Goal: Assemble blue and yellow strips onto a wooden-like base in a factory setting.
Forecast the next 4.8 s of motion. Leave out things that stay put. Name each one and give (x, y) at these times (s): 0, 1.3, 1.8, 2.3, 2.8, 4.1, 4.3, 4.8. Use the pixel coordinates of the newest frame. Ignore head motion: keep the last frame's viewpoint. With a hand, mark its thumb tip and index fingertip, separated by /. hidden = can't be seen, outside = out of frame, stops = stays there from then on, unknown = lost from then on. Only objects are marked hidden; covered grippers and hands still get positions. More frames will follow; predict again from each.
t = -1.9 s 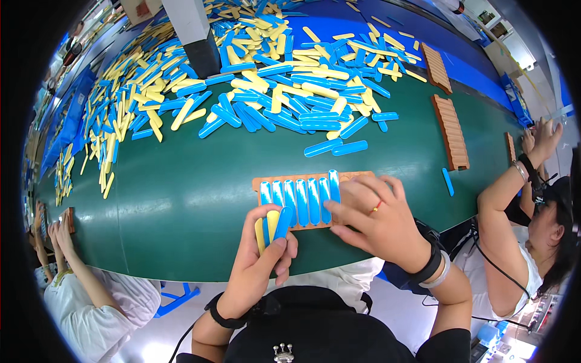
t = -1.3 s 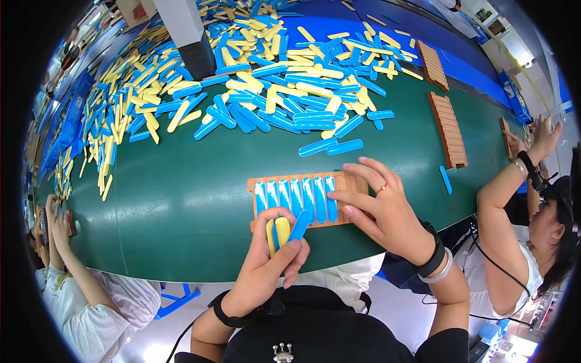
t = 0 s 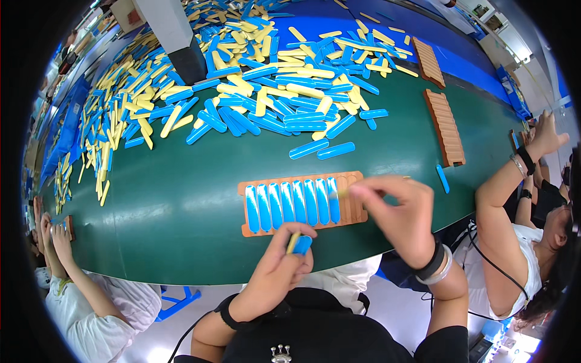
brown grooved tray: (303, 203) (303, 203) (303, 203) (303, 203) (303, 205) (402, 177) (409, 163) (415, 152)
bunch of blue and yellow strips: (299, 244) (314, 250) (247, 248) (229, 198) (250, 201) hidden hidden hidden
blue and yellow strip: (323, 201) (323, 201) (323, 201) (323, 201) (322, 188) (418, 167) (423, 154) (424, 142)
blue and yellow strip: (334, 200) (334, 200) (334, 200) (334, 200) (335, 186) (422, 159) (426, 146) (427, 135)
blue and yellow strip: (343, 192) (345, 199) (345, 199) (345, 199) hidden (431, 153) (434, 139) (431, 127)
blue and yellow strip: hidden (354, 201) (356, 197) (356, 197) hidden (438, 147) (440, 133) (435, 122)
blue and yellow strip: (443, 179) (443, 179) (443, 179) (443, 179) (443, 179) (437, 190) (440, 190) (443, 191)
left hand: (304, 247)/(311, 236) (319, 260)/(331, 246) (260, 257)/(269, 254) (253, 251)/(241, 179) (259, 248)/(259, 176) (371, 226)/(349, 191) (384, 210)/(357, 185) (389, 191)/(371, 176)
right hand: (344, 203)/(351, 195) (367, 225)/(361, 206) (364, 198)/(360, 178) (369, 208)/(360, 191) (316, 215)/(301, 199) (434, 200)/(442, 197) (435, 193)/(448, 184) (456, 146)/(469, 124)

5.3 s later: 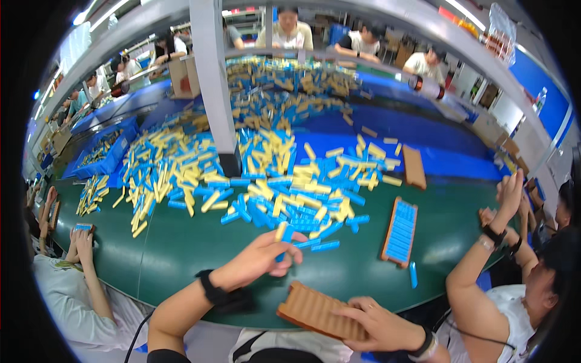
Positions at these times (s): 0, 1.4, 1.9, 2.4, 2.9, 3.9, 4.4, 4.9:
brown grooved tray: (325, 314) (286, 288) (286, 288) (286, 288) (286, 288) (286, 288) (293, 292) (295, 291)
bunch of blue and yellow strips: (284, 236) (226, 307) (228, 314) (238, 314) hidden hidden hidden hidden
blue and yellow strip: hidden (250, 308) (261, 296) (258, 286) stops
blue and yellow strip: hidden (219, 302) (221, 309) (230, 309) (262, 280) (263, 286) stops
blue and yellow strip: (325, 246) (325, 246) (325, 246) (325, 246) (325, 246) (327, 252) (276, 291) (292, 284)
left hand: (291, 245)/(304, 241) (231, 313)/(238, 319) (233, 316)/(241, 323) (242, 323)/(252, 333) (265, 334)/(273, 330) (235, 314)/(239, 284) (255, 307)/(269, 268) (261, 311)/(274, 271)
right hand: (346, 344)/(336, 311) (253, 285)/(261, 260) (254, 287)/(260, 262) (242, 310)/(250, 305) (266, 283)/(271, 272) (332, 259)/(334, 257) (283, 316)/(278, 295) (295, 284)/(289, 280)

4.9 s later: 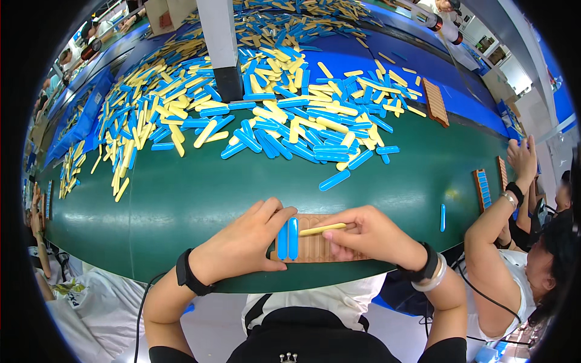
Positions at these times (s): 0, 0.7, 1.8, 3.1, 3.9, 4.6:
blue and yellow strip: (323, 230) (308, 239) (304, 236) stops
blue and yellow strip: (360, 160) (360, 160) (360, 160) (357, 159) (336, 250) (331, 237)
blue and yellow strip: hidden hidden hidden hidden (337, 155) (312, 214)
left hand: (283, 266)/(297, 214) (285, 268)/(296, 214) (285, 267)/(294, 210) (281, 267)/(293, 210) (324, 155)/(331, 146) (308, 256)/(325, 227)
right hand: (327, 230)/(316, 224) (305, 243)/(304, 225) (336, 219)/(328, 202) (368, 171)/(362, 162) (338, 269)/(339, 247) (333, 263)/(336, 233)

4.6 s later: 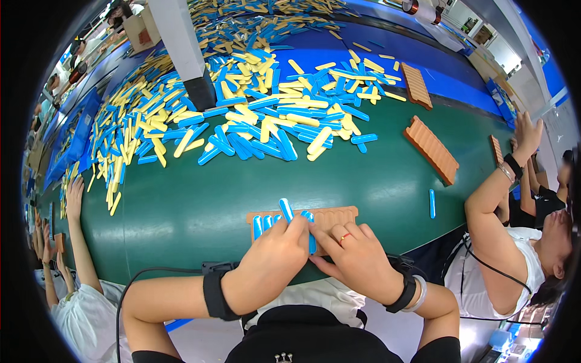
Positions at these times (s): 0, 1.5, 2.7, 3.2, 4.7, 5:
blue and yellow strip: (287, 211) (299, 212) (322, 233) stops
blue and yellow strip: hidden hidden (332, 145) (368, 198) (335, 216) (401, 174)
blue and yellow strip: hidden hidden hidden (356, 201) (292, 214) (278, 164)
left hand: (289, 252)/(303, 222) (286, 208)/(280, 204) (325, 152)/(313, 144) (353, 218)/(351, 204) (324, 227)/(300, 222) (287, 160)/(279, 162)
right hand: (316, 258)/(315, 227) (327, 230)/(315, 222) (343, 215)/(342, 192) (386, 185)/(373, 189) (360, 215)/(350, 218) (417, 181)/(409, 185)

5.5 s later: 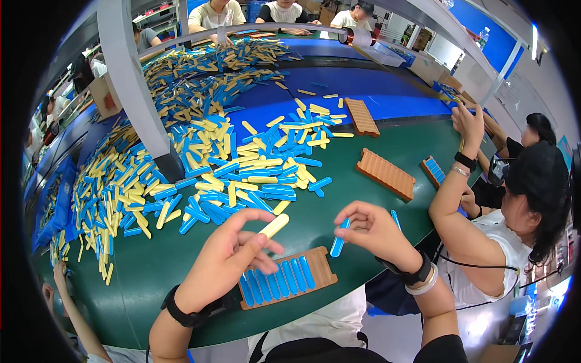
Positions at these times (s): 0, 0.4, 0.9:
blue and yellow strip: (340, 238) (316, 269) (312, 270)
blue and yellow strip: (271, 228) (266, 221) (298, 243)
left hand: (263, 233)/(270, 221) (256, 232)/(268, 218) (279, 250)/(279, 250)
right hand: (338, 233)/(338, 221) (310, 267)/(303, 242) (318, 243)/(309, 233)

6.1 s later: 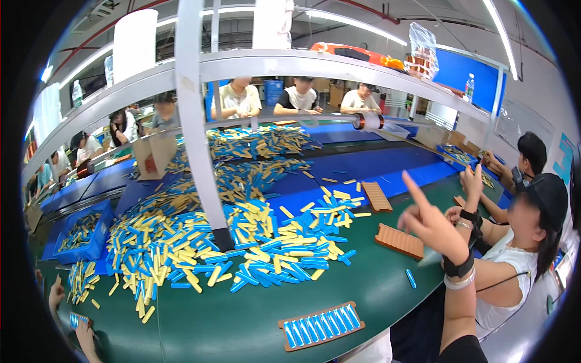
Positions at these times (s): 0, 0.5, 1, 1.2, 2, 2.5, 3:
blue and yellow strip: (411, 279) (411, 279) (411, 279) (408, 277) (394, 273) (382, 260) (360, 249)
right hand: (405, 224)/(404, 184) (388, 267)/(384, 249) (404, 286)/(403, 270) (403, 287)/(404, 270) (402, 283)/(387, 272) (388, 264)/(381, 256) (359, 249)/(359, 250)

